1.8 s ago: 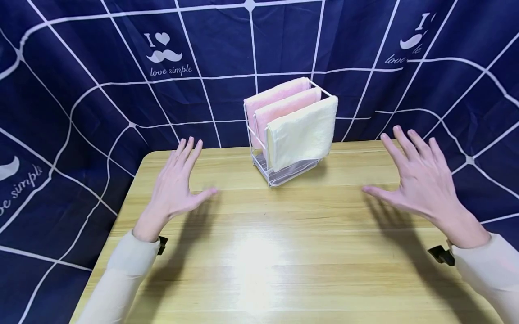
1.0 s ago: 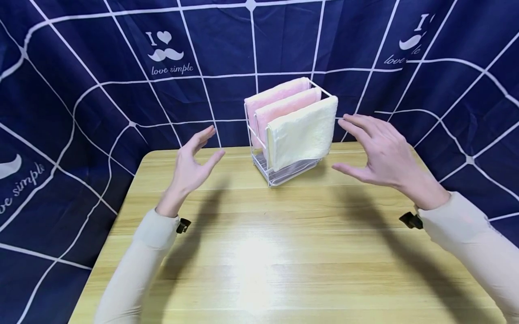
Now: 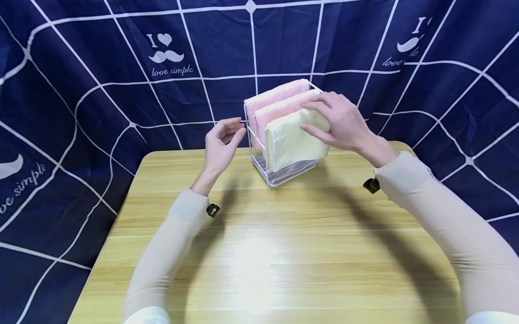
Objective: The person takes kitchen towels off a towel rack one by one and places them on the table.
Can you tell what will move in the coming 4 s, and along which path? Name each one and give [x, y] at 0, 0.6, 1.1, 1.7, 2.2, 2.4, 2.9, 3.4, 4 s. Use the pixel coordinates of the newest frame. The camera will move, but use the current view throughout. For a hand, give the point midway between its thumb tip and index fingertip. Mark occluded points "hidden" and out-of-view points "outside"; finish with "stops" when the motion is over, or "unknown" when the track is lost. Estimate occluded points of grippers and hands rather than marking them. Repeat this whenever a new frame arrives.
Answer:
pale yellow towel: [299, 138] [299, 138] [300, 137] [300, 137] [299, 137] [299, 136] [300, 132] [306, 132] [320, 131]
left hand: [249, 124] [260, 122] stops
right hand: [310, 114] [303, 113] [303, 115] [307, 116] [306, 116] [307, 115] [312, 108] [323, 106] [345, 104]

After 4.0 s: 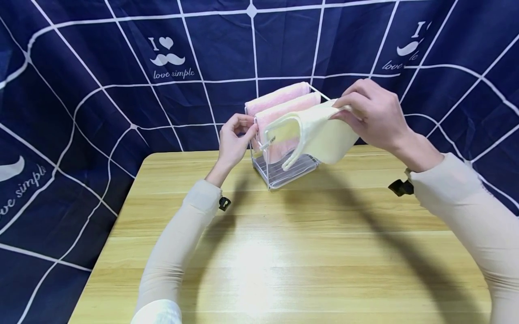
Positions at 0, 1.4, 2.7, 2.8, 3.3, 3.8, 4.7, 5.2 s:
pale yellow towel: [319, 134] [331, 169] [311, 229] [311, 233] [309, 240] [304, 243] [296, 233] [296, 228]
right hand: [344, 108] [357, 147] [319, 214] [318, 219] [314, 229] [308, 229] [293, 206] [293, 201]

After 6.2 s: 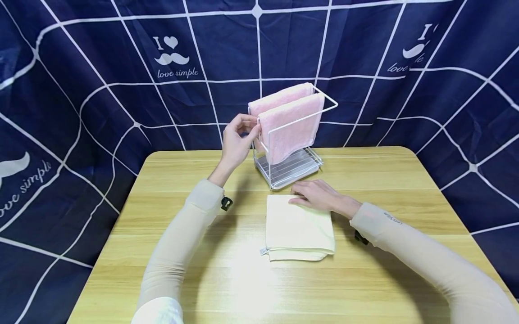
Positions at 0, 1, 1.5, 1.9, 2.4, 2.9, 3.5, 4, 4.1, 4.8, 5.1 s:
right hand: [300, 201] [310, 157] [308, 123] [298, 108] [293, 102] [292, 111] [290, 112] [291, 111] [292, 110] [295, 98] [300, 92]

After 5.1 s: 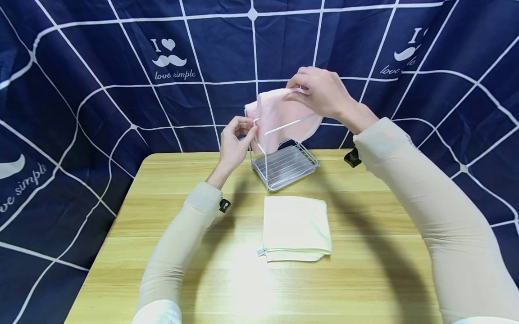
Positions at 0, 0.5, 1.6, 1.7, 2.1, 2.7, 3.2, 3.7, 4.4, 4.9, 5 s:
pink towel: [289, 117] [292, 107] [333, 86] [337, 84] [357, 90] [388, 100] [390, 135] [380, 158] [379, 175] [382, 187] [380, 186]
right hand: [295, 92] [305, 79] [358, 55] [362, 53] unknown

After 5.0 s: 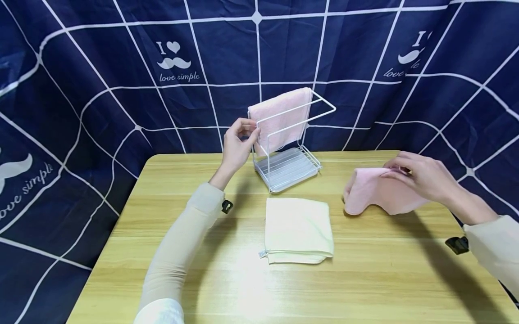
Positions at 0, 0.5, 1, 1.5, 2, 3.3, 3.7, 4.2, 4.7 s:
pink towel: [384, 190] [371, 184] [363, 179] [357, 175] [356, 174] stops
right hand: [393, 173] [378, 166] [367, 157] [358, 155] [356, 154] [359, 130] [356, 109] [335, 95] [308, 92]

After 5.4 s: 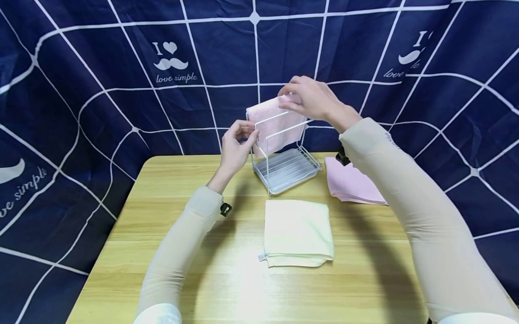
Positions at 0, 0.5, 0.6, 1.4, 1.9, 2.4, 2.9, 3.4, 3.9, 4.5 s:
pink towel: [279, 121] [279, 123] [279, 123] [279, 121] [278, 121] [278, 117] [280, 111] [284, 98] [292, 87] [311, 76]
right hand: [288, 100] [283, 102] [282, 102] [283, 101] [283, 100] [286, 95] [294, 84] [303, 71] [317, 60] [339, 41]

